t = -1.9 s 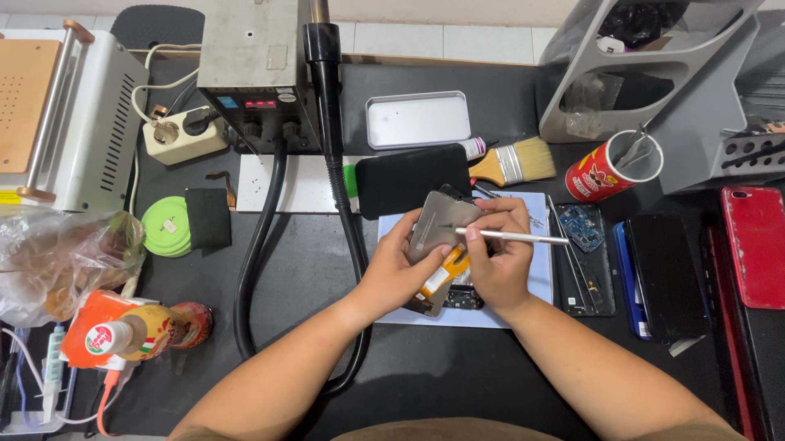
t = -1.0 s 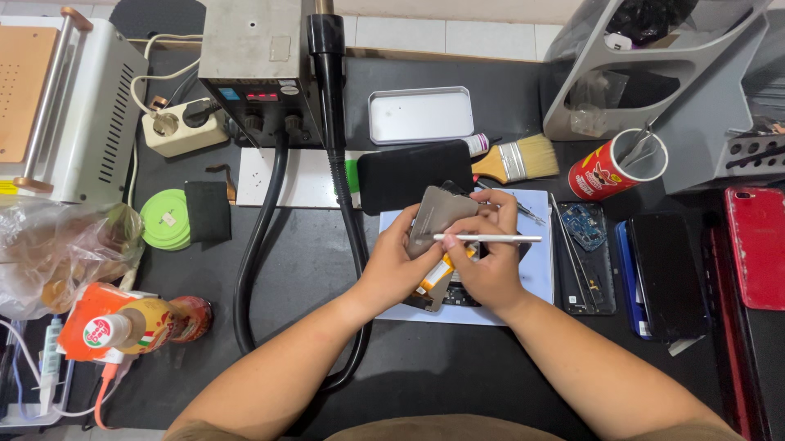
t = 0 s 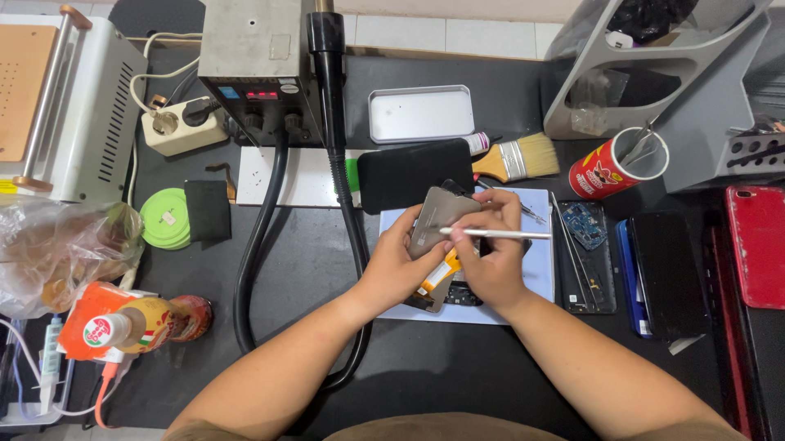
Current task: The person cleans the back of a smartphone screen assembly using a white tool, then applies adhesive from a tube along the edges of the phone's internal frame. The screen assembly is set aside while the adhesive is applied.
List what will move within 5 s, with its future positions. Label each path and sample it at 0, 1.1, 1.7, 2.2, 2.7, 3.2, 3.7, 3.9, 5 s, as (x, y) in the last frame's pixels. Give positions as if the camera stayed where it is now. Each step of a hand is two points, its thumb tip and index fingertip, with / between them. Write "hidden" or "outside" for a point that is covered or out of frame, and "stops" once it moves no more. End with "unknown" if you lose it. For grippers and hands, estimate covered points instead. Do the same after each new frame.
white pen-shaped tool: (494, 233) (494, 233) (497, 232) (497, 235) (488, 236) (484, 239) (488, 239) (494, 237) (535, 231)
left hand: (448, 246)/(441, 210) (450, 248)/(444, 213) (450, 248)/(442, 213) (447, 245)/(440, 209) (446, 243)/(438, 208) (444, 241)/(438, 205) (449, 245)/(439, 207) (449, 245)/(439, 206) (454, 264)/(448, 212)
right hand: (456, 231)/(458, 229) (455, 227)/(458, 224) (457, 227)/(461, 229) (456, 230)/(461, 228) (446, 236)/(451, 232) (445, 242)/(448, 237) (447, 237)/(451, 235) (452, 233)/(455, 232) (499, 215)/(500, 213)

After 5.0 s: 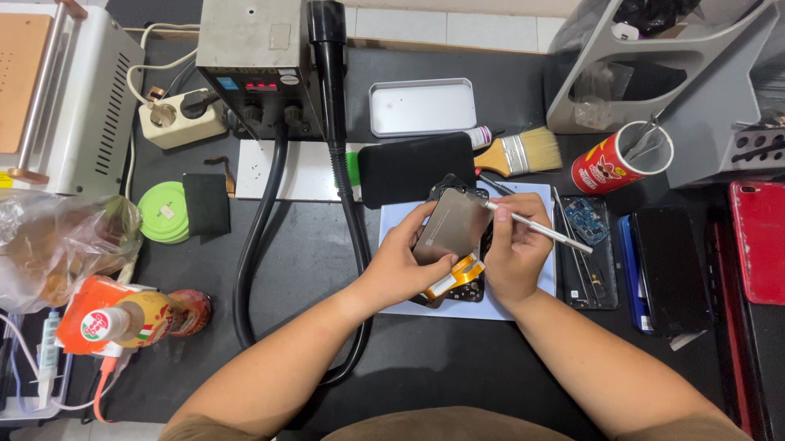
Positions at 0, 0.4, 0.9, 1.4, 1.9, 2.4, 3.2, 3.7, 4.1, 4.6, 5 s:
phone screen assembly with orange flex cable: (450, 230) (450, 230) (449, 223) (451, 233) (440, 223) (436, 208) (401, 186) stops
white pen-shaped tool: (536, 227) (539, 228) (537, 229) (539, 228) (537, 233) (535, 236) (515, 242) stops
left hand: (454, 260)/(448, 207) (455, 261)/(448, 209) (462, 268)/(440, 189) (465, 284)/(451, 201) (451, 273)/(424, 176) (454, 266)/(426, 181) (429, 228)/(393, 171) (431, 232)/(395, 173) (426, 235)/(396, 175) (426, 242)/(395, 173) (431, 230)/(399, 175)
right hand: (500, 211)/(500, 208) (500, 211)/(503, 210) (500, 213)/(502, 212) (505, 212)/(506, 211) (502, 217)/(503, 214) (501, 220)/(501, 215) (475, 231)/(477, 231) (470, 235)/(475, 232) (467, 234)/(471, 230) (471, 230)/(476, 226) (473, 232)/(476, 226)

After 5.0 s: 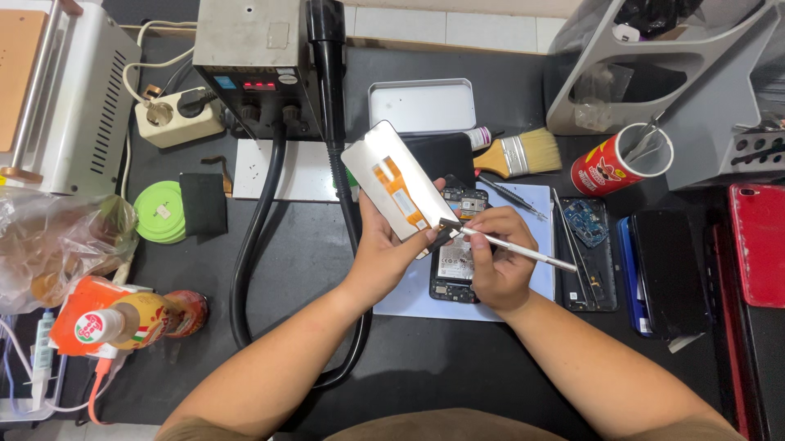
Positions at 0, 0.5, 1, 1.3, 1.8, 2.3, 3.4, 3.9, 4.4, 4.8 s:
phone screen assembly with orange flex cable: (399, 186) (398, 185) (410, 192) (409, 194) (408, 197) (405, 197) (408, 242) (429, 265) (488, 273) (536, 245)
white pen-shaped tool: (516, 249) (535, 246) (526, 254) (512, 272) (514, 266) (523, 281) (584, 275) (539, 245) (531, 247) (525, 249)
left hand: (432, 232)/(400, 176) (398, 218)/(396, 170) (395, 204)/(412, 173) (384, 199)/(409, 172) (380, 196)/(409, 173) (380, 196)/(406, 173) (434, 252)/(387, 189) (424, 252)/(413, 207) (484, 263)/(467, 213) (472, 252)/(458, 212)
right hand: (474, 234)/(478, 228) (499, 229)/(500, 222) (490, 238)/(492, 227) (471, 243)/(479, 235) (476, 244)/(478, 237) (488, 255)/(486, 246) (567, 260)/(553, 249) (541, 255)/(546, 241) (529, 259)/(531, 246) (541, 247)/(529, 235)

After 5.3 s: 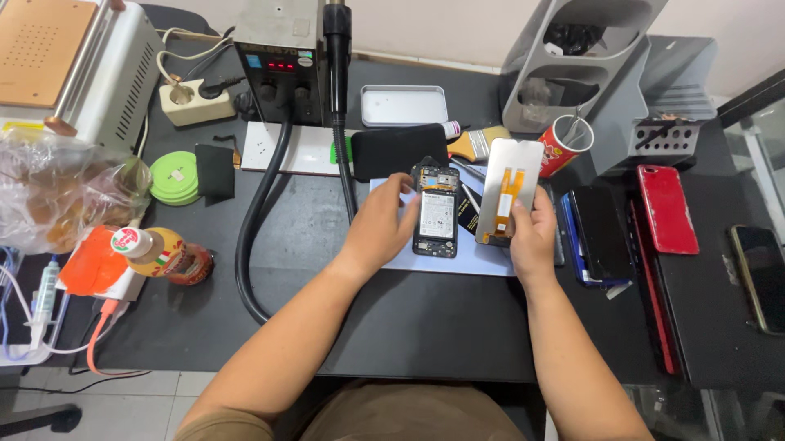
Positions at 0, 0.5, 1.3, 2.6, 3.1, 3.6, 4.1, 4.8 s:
phone screen assembly with orange flex cable: (509, 192) (517, 192) (459, 218) (434, 222) (441, 221) stops
black phone internal frame: (437, 212) (434, 194) (373, 190) (369, 194) (367, 194) (361, 189) (379, 195) (357, 183)
white and purple adhesive tube: (450, 130) (450, 130) (450, 130) (450, 130) (444, 125) (460, 118) (456, 227) (438, 235)
small black tube cap: hidden hidden hidden hidden hidden (490, 108) (443, 211) (424, 222)
left hand: (418, 202)/(408, 183) (459, 236)/(431, 168) (369, 167)/(400, 167) (339, 157)/(395, 167) (334, 154)/(395, 166) (329, 159)/(385, 157) (384, 181)/(390, 171) (339, 159)/(374, 173)
right hand: (516, 200)/(513, 182) (520, 203)/(521, 182) (467, 222)/(474, 187) (440, 223)/(457, 190) (446, 134)/(444, 114) (470, 122)/(477, 102) (439, 239)/(448, 212) (427, 246)/(423, 220)

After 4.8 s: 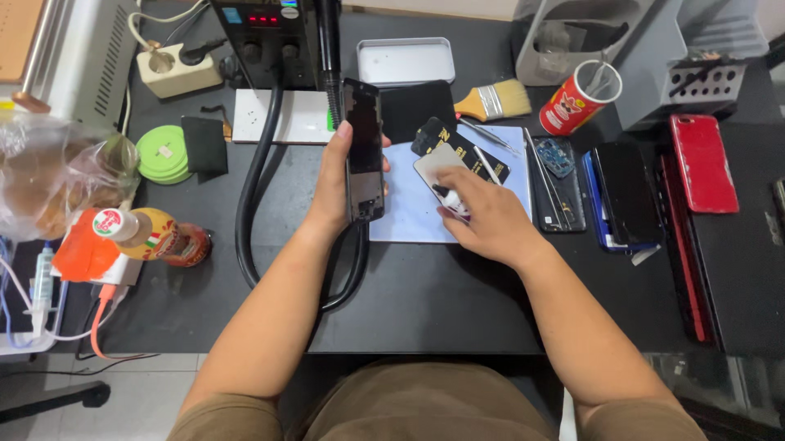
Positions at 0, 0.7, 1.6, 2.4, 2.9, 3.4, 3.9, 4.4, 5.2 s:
black phone internal frame: (363, 151) (334, 155) (431, 172) (440, 184) (431, 192) (429, 185) stops
white and purple adhesive tube: (455, 203) (422, 235) hidden (499, 152) (481, 156) (474, 157) (476, 162) (481, 134) (476, 151)
small black tube cap: (439, 190) (405, 225) hidden (490, 128) (462, 133) (456, 135) (457, 140) (457, 137) (456, 132)
left hand: (342, 124)/(382, 138) (325, 123)/(366, 125) (422, 165)/(392, 133) (438, 192)/(391, 139) (433, 195)/(397, 151) (434, 198)/(398, 153) (433, 199)/(396, 153) (436, 173)/(402, 124) (437, 193)/(401, 151)
right hand: (443, 217)/(438, 188) (422, 241)/(411, 219) (441, 212)/(460, 164) (484, 164)/(506, 129) (464, 163)/(486, 132) (459, 165)/(476, 134) (459, 167)/(477, 136) (464, 142)/(486, 107) (460, 163)/(480, 128)

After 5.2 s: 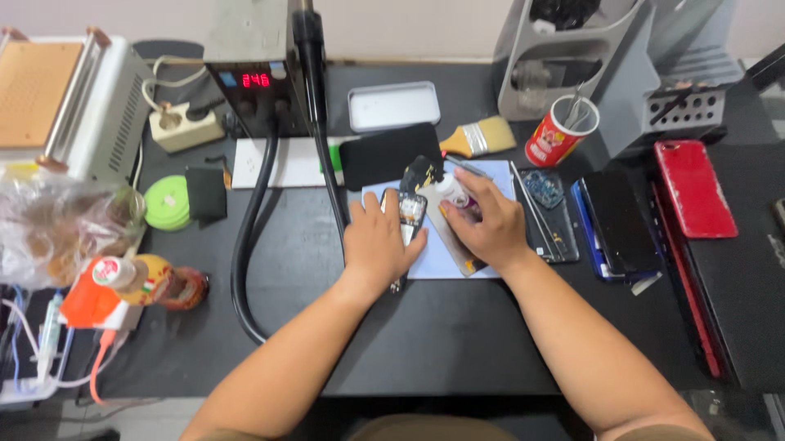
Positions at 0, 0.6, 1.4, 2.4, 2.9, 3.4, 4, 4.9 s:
white and purple adhesive tube: (455, 194) (455, 195) (445, 196) (440, 210) (435, 217) (444, 215) (454, 210) (459, 238)
small black tube cap: (437, 176) (436, 178) (418, 187) (411, 206) (414, 211) (417, 217) stops
left hand: (426, 232)/(391, 194) (425, 231)/(389, 192) (417, 209)/(405, 176) (413, 212)/(405, 212) (413, 209)/(398, 229) (427, 228)/(418, 216) (406, 206)/(400, 215) (426, 224)/(422, 211)
right hand: (443, 205)/(458, 172) (444, 204)/(457, 174) (449, 213)/(448, 181) (449, 224)/(444, 202) (443, 227)/(438, 202) (454, 224)/(439, 194) (450, 219)/(449, 191) (442, 222)/(447, 210)

